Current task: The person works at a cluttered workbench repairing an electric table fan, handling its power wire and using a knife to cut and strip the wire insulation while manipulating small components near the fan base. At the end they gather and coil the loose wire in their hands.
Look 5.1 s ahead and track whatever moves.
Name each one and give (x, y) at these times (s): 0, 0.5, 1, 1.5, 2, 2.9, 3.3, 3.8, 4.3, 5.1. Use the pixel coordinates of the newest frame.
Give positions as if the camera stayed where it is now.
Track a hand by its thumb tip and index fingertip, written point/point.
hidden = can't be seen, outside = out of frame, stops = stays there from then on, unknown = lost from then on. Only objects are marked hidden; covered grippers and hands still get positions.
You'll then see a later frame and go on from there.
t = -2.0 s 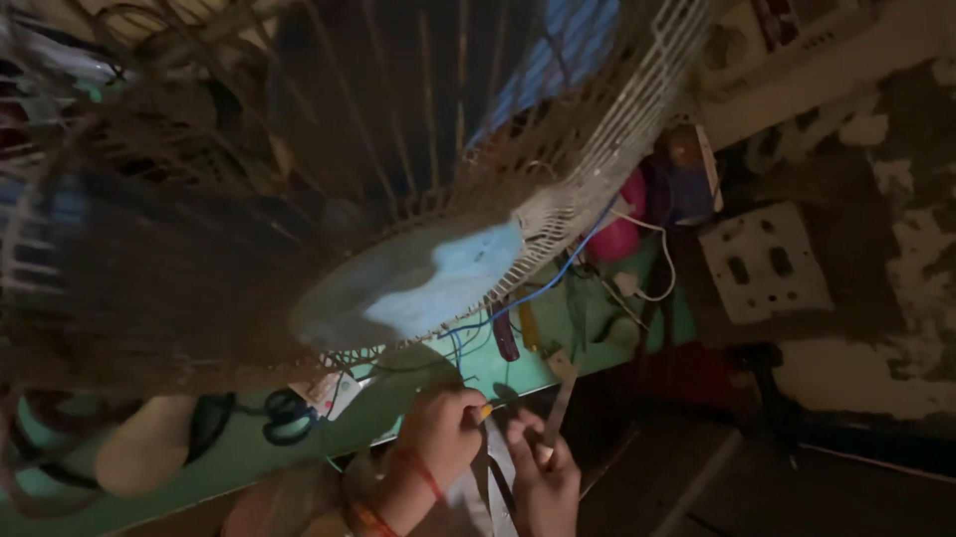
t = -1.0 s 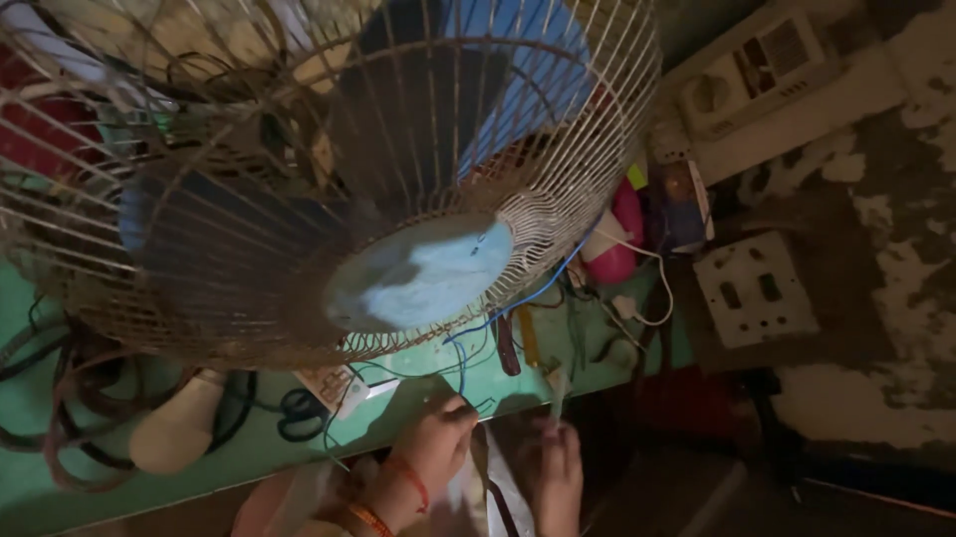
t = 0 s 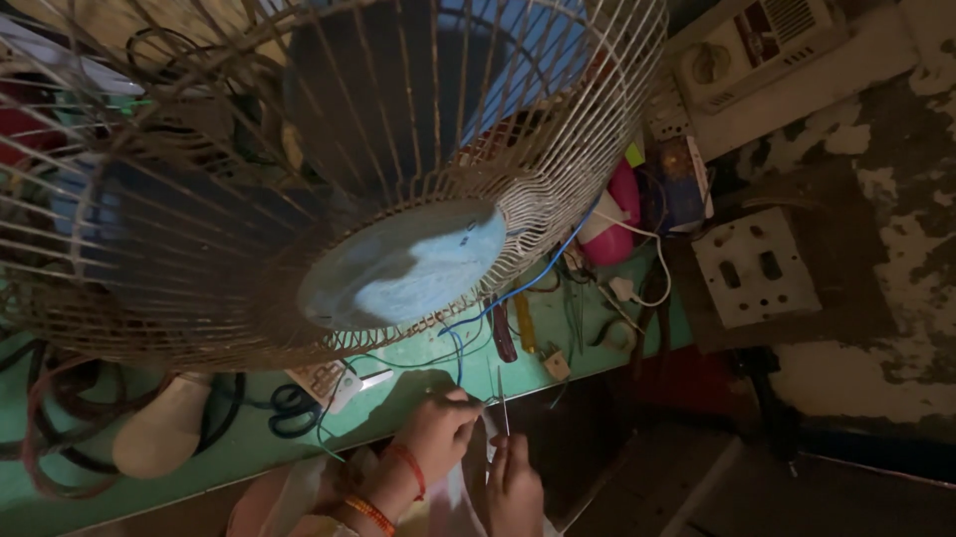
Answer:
small knife with orange handle: (506, 422) (497, 421) (499, 420) (505, 423) (500, 423) (500, 424) (497, 421) (489, 415) (493, 412) (548, 429)
left hand: (470, 419)/(482, 410) (473, 419)/(484, 413) (472, 422)/(471, 423) (474, 416)/(476, 420) (472, 413)/(474, 415) (473, 414)/(474, 414) (473, 413)/(475, 414) (483, 416)/(473, 414) (469, 406)/(469, 412) (488, 405)/(476, 437)
right hand: (501, 445)/(499, 440) (488, 450)/(492, 442) (473, 445)/(494, 450) (477, 448)/(495, 444) (482, 450)/(492, 443) (486, 448)/(488, 442) (481, 446)/(486, 443) (468, 446)/(490, 436) (486, 440)/(505, 431) (523, 419)/(509, 412)

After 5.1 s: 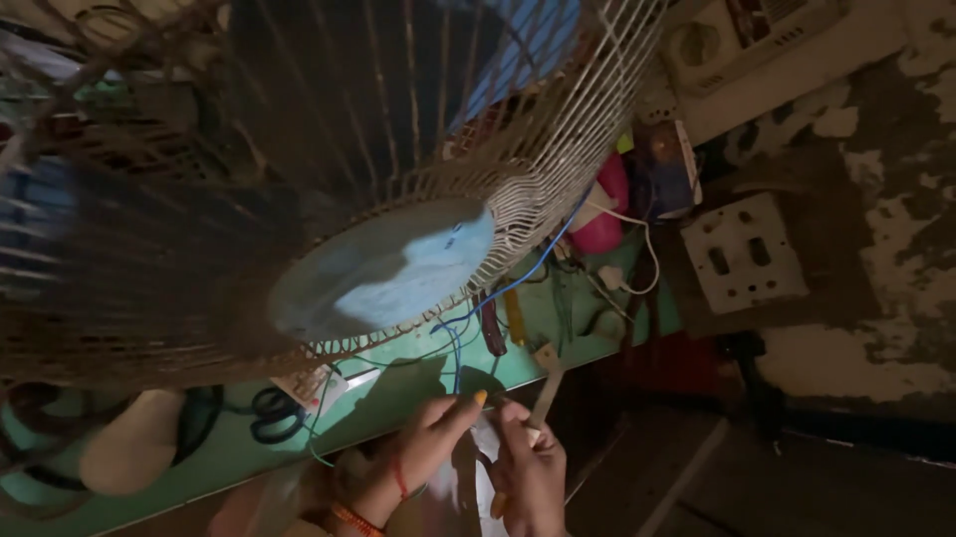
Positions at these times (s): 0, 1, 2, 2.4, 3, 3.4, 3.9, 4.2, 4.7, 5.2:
small knife with orange handle: (538, 419) (511, 420) (523, 404) (561, 408) (499, 416) (492, 412) (497, 408) (501, 409) (547, 401) (550, 420)
thin green wire: (311, 439) (312, 436) (319, 449) (313, 433) (321, 434) (322, 436) (319, 436) (317, 437) (320, 441) (381, 523)
left hand: (477, 397)/(465, 429) (472, 394)/(466, 399) (464, 421)/(477, 421) (464, 411)/(476, 396) (471, 391)/(475, 388) (472, 393)/(474, 396) (478, 403)/(472, 391) (473, 399)/(469, 394) (479, 388)/(475, 391) (480, 441)/(485, 463)
right hand: (513, 409)/(499, 403) (506, 445)/(496, 445) (506, 434)/(503, 424) (550, 427)/(529, 426) (492, 435)/(481, 442) (482, 429)/(477, 440) (486, 423)/(481, 422) (486, 425)/(481, 422) (515, 423)/(504, 426) (516, 446)/(519, 440)

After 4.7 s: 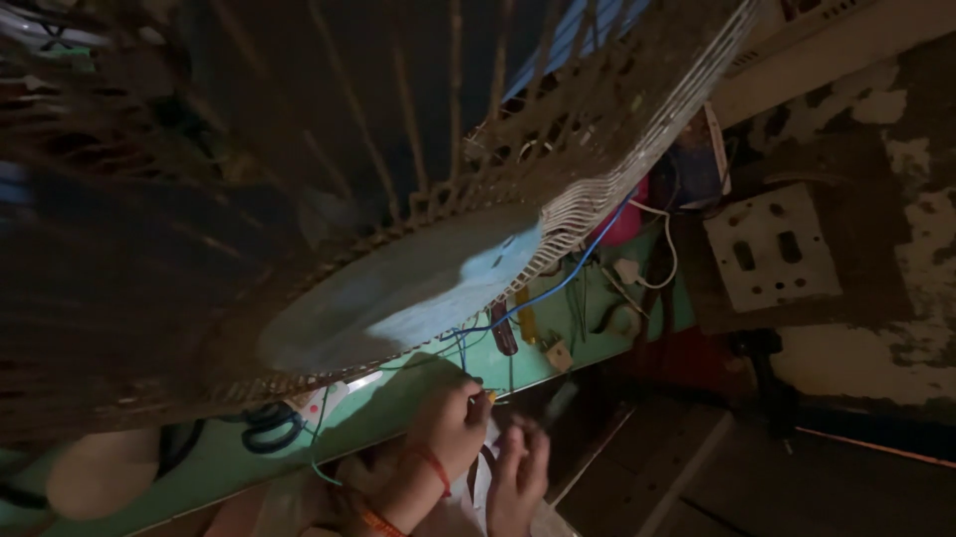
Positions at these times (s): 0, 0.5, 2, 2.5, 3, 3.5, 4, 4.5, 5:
small knife with orange handle: (554, 407) (560, 436) (571, 415) (579, 421) (552, 410) (560, 401) (501, 412) (498, 408) (488, 398)
thin green wire: (314, 452) outside (424, 492) (438, 470) (482, 423) (310, 447) (309, 449) (316, 442) (328, 439)
left hand: (484, 395)/(479, 398) (485, 459)/(490, 482) (511, 430)/(503, 450) (492, 393)/(494, 377) (435, 390)/(459, 363) (468, 405)/(467, 409) (468, 403)/(468, 408) (465, 402)/(468, 394) (473, 407)/(472, 395)
right hand: (520, 431)/(509, 432) (523, 463)/(527, 457) (534, 427)/(525, 414) (533, 420)/(530, 426) (516, 411)/(513, 414) (539, 418)/(533, 411) (502, 451)/(496, 436) (487, 440)/(495, 427) (469, 444)/(497, 420)

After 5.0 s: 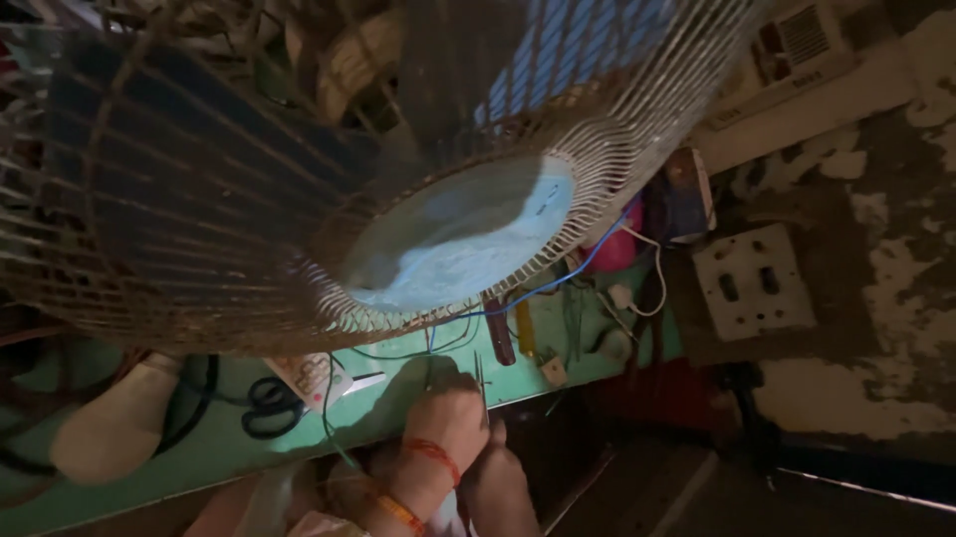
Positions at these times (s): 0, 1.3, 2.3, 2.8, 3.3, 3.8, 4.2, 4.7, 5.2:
small knife with orange handle: (484, 403) (569, 427) (538, 417) (510, 416) (513, 418) (507, 418) (506, 417) (499, 416) (472, 431)
thin green wire: (327, 430) (321, 436) (342, 430) (301, 457) (307, 459) (287, 445) stops
left hand: (471, 406)/(470, 395) (495, 408)/(483, 442) (493, 438)/(493, 433) (483, 445)/(485, 440) (472, 412)/(471, 405) (458, 409)/(464, 400) (455, 401)/(455, 390) stops
right hand: (463, 447)/(491, 426) (529, 433)/(532, 414) (535, 439)/(543, 428) (500, 453)/(523, 421) (512, 448)/(508, 430) (510, 448)/(519, 425) (504, 446)/(511, 425) (498, 438)/(515, 420) (491, 437)/(469, 433)

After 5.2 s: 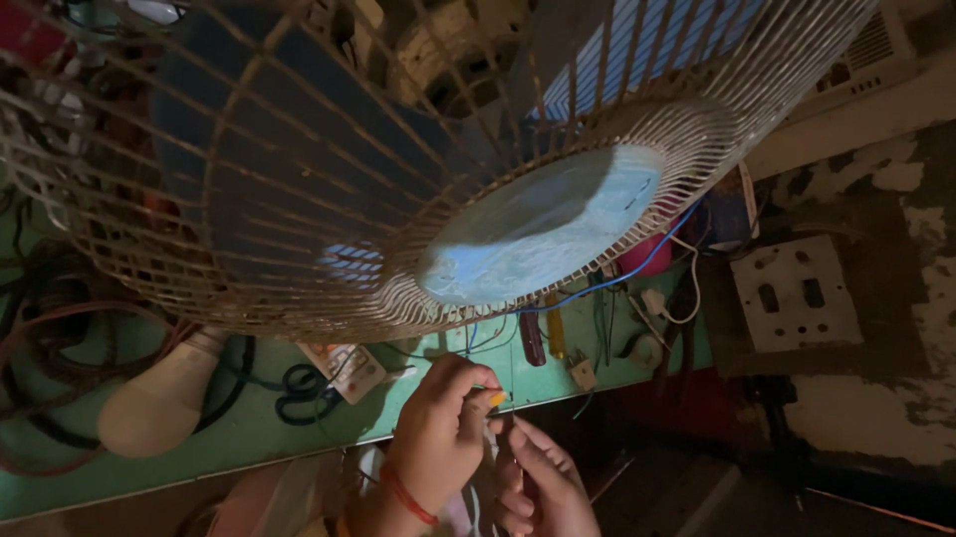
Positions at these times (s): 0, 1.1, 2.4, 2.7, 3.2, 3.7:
small knife with orange handle: (500, 425) (568, 417) (582, 417) (583, 435) (572, 412) (561, 420)
thin green wire: (320, 427) (358, 439) (366, 430) (360, 418) (356, 430) (344, 422)
left hand: (483, 392)/(489, 382) (491, 419)/(512, 405) (500, 415)/(510, 409) (498, 420)/(504, 423) (493, 402)/(500, 387) (504, 401)/(504, 391)
right hand: (520, 433)/(497, 427) (552, 410)/(535, 420) (529, 429)/(523, 426) (526, 430)/(522, 432) (564, 409)/(552, 390) (536, 417)/(546, 404)

